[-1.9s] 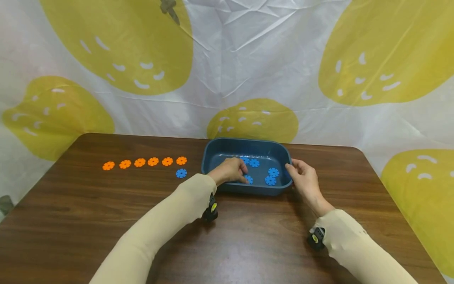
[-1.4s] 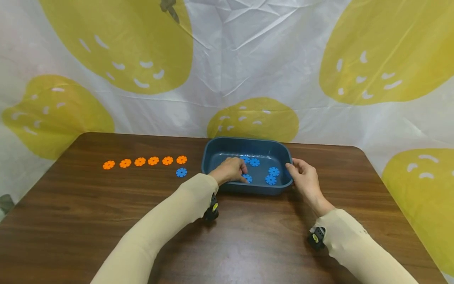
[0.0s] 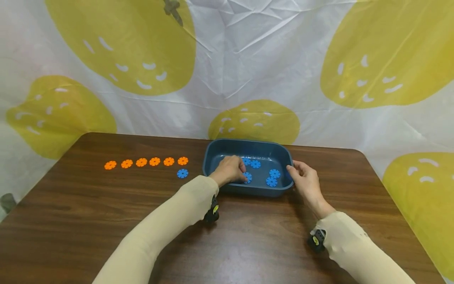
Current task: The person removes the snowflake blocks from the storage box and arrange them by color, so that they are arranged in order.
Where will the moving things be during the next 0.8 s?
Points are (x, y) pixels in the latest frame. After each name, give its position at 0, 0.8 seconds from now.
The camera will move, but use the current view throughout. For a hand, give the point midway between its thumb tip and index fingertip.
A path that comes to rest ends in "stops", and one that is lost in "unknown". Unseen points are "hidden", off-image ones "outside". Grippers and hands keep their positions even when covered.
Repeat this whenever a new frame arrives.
blue snowflake block: (247, 177) (249, 166)
left hand: (247, 175) (248, 163)

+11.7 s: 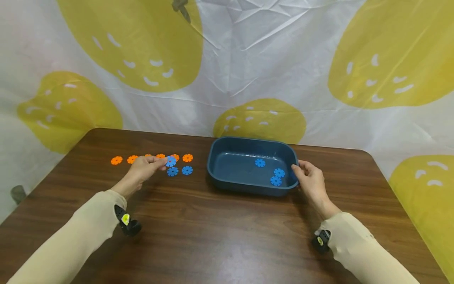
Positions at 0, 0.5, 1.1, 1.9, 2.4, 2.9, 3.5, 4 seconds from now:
blue snowflake block: (170, 162) (159, 168) (158, 171) stops
left hand: (173, 162) (163, 168) (160, 173) (160, 173) (160, 173) (160, 173) (192, 153) (227, 149)

